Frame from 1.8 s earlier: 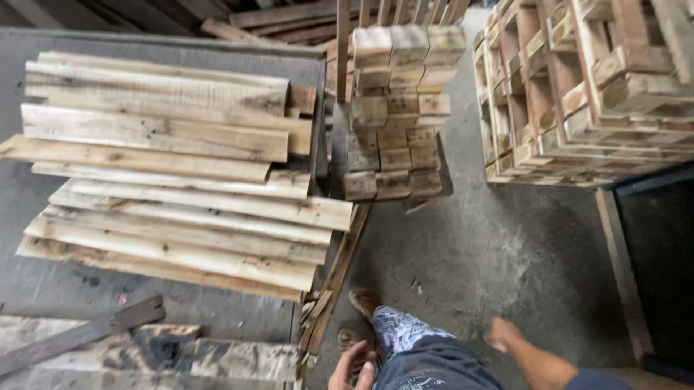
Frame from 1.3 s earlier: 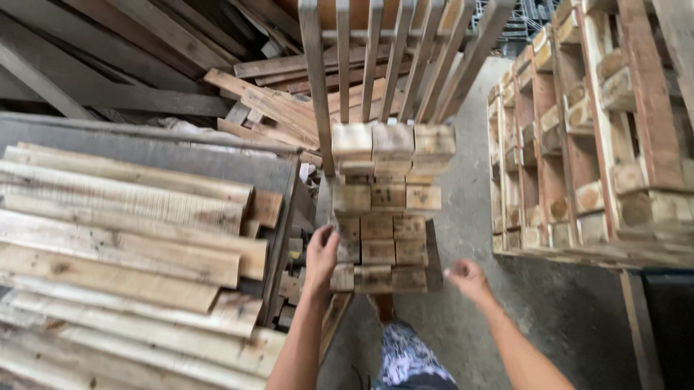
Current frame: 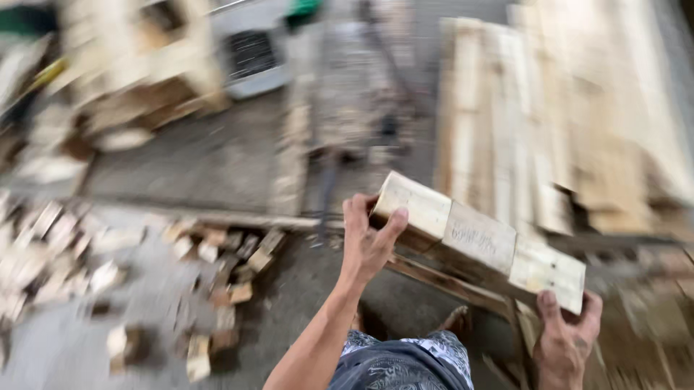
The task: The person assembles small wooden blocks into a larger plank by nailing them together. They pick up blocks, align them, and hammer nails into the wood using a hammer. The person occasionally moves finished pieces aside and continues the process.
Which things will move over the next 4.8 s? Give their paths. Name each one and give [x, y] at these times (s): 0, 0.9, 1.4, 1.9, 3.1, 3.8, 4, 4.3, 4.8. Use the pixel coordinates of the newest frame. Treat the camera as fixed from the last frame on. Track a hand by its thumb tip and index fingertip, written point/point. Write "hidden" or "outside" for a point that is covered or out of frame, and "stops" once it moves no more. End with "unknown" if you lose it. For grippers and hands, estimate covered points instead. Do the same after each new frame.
claw hammer: [329, 184] [329, 184] [329, 184] [329, 184] [382, 174] [382, 169] stops
pale whitish wooden block: [412, 211] [146, 170] [185, 207] [219, 181] [216, 174] stops
gray-brown stamped wooden block: [478, 245] [160, 145] [77, 113] [77, 113] [87, 136] [59, 127] [59, 127] [36, 121] outside
yellowish wooden block with nail holes: [547, 275] [243, 152] [302, 187] [298, 192] [337, 184] stops
left hand: [402, 216]/[379, 203] [137, 173]/[129, 173] [170, 221]/[169, 219] [207, 192]/[203, 183] [128, 208]/[150, 153] [115, 173]/[135, 158] [114, 144]/[139, 167] [103, 141]/[134, 170] [72, 169]/[108, 165]
right hand: [546, 290]/[568, 283] [256, 158]/[267, 137] [317, 182]/[324, 176] [306, 191]/[327, 181] [384, 212]/[393, 194] [374, 198]/[390, 189] [377, 200]/[387, 187] [376, 201]/[385, 185] [379, 208]/[385, 189]

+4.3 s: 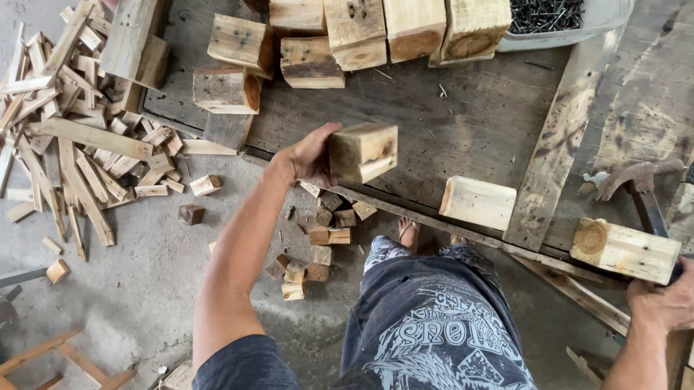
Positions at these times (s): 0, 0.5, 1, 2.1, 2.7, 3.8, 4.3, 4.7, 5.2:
gray-brown stamped wooden block: [363, 153] [357, 166] [363, 166] [356, 170] [363, 147] [371, 148] [359, 135] [360, 140] [354, 176]
left hand: [341, 123]/[355, 157] [323, 170]/[368, 176] [358, 187]/[339, 148] [336, 196]/[371, 152] [358, 168]/[338, 116] [353, 144]/[349, 119] [353, 155]/[322, 117] [335, 161]/[355, 132] [330, 197]/[348, 147]
right hand: [643, 271]/[675, 262] [643, 279]/[670, 265] [636, 276]/[673, 264] [641, 286]/[669, 271] [641, 289]/[672, 275] [639, 281]/[676, 271] [645, 269]/[680, 268] [647, 286]/[684, 273] [659, 289]/[680, 273]

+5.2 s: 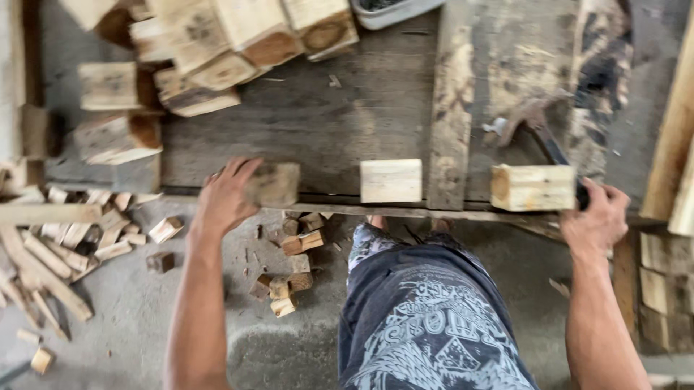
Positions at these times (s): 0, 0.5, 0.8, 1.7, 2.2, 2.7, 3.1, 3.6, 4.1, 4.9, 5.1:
claw hammer: [548, 144] [575, 147] outside [679, 112] stops
gray-brown stamped wooden block: [269, 184] [297, 185] [297, 185] [297, 185] [297, 185] [297, 185] [297, 185] [297, 185] hidden hidden hidden
yellowish wooden block with nail holes: [532, 187] [532, 187] [535, 203] [551, 194] stops
tan wooden plank with knots: hidden hidden hidden outside outside outside outside [516, 151] [430, 176] [390, 182] [384, 187]
left hand: [257, 209]/[258, 158] [484, 234]/[491, 164] [499, 225]/[521, 175] [506, 219]/[500, 166] [473, 215]/[457, 183] [462, 223]/[450, 199] [587, 135]/[578, 115] [503, 137]/[516, 101] [368, 175]/[361, 169] [342, 201]/[328, 196] [342, 207]/[340, 199]
right hand: [571, 207]/[583, 188] [582, 188]/[592, 168] [634, 233]/[642, 221] outside outside outside outside [652, 254]/[685, 192] [580, 236]/[599, 176] [576, 228]/[602, 173] [578, 233]/[605, 175]

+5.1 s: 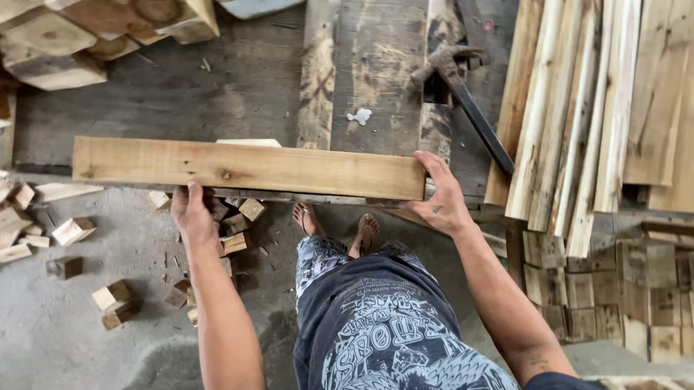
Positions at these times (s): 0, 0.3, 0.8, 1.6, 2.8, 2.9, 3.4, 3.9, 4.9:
claw hammer: [468, 103] [468, 103] [468, 103] [510, 176] [449, 288] [446, 294] [449, 301] [451, 301] [491, 205]
tan wooden plank with knots: [249, 168] [254, 171] [266, 173] [266, 173] [246, 175] [250, 177] [252, 175] [260, 177] [269, 179]
small bunch of dark nails: hidden hidden hidden outside [364, 145] [364, 145] [365, 143] [367, 140] [241, 160]
left hand: [193, 180]/[195, 175] [207, 189]/[199, 192] [258, 148]/[245, 135] outside [353, 212]/[364, 155] [358, 209]/[369, 156] [357, 207]/[369, 158] [364, 203]/[369, 145] [256, 158]/[240, 160]
right hand: [403, 207]/[418, 154] [408, 210]/[421, 153] [435, 176]/[455, 135] [485, 206]/[496, 200] [427, 292]/[434, 282] [423, 298]/[428, 288] [429, 303]/[437, 295] [433, 301]/[446, 291] [477, 215]/[490, 208]

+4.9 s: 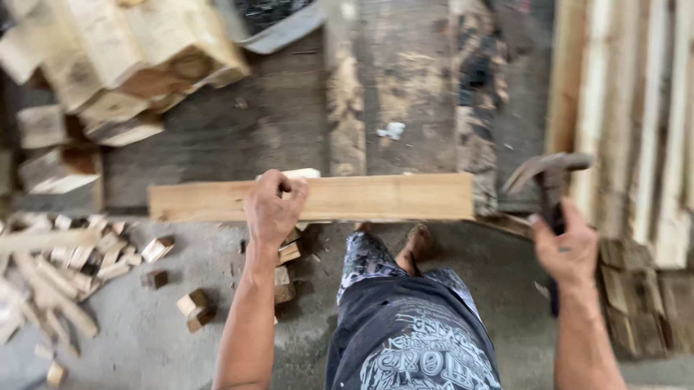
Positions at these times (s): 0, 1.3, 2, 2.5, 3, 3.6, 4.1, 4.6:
claw hammer: [551, 206] [540, 164] stops
tan wooden plank with knots: [312, 198] [310, 147] [289, 203] stops
left hand: [297, 184]/[284, 188] [225, 151]/[235, 163] [336, 181]/[318, 190] [393, 231]/[388, 168] [383, 230]/[388, 174] [386, 231]/[395, 177] stops
right hand: [534, 219]/[550, 209] [505, 202]/[492, 163] [457, 206]/[464, 190] [446, 228]/[458, 207] [430, 225]/[439, 211] [452, 215]/[455, 202] [439, 228]/[447, 220] [438, 228]/[444, 223]

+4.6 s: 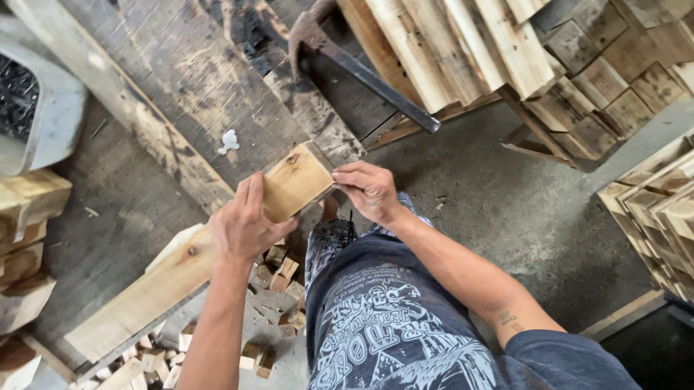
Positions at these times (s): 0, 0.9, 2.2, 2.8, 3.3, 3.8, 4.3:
small bunch of dark nails: hidden hidden hidden [286, 181] [291, 179] [303, 170] [305, 175]
left hand: [293, 221]/[258, 172] [309, 210]/[272, 168] [316, 206]/[270, 165] [294, 185]/[283, 174] [297, 177]/[299, 163] [318, 168]/[300, 153] [317, 175]/[294, 162]
right hand: [335, 182]/[333, 176] [334, 169]/[332, 151] [345, 173]/[333, 157] [344, 174]/[331, 156] [343, 175]/[329, 157] [349, 175]/[332, 158] [349, 176]/[333, 157]

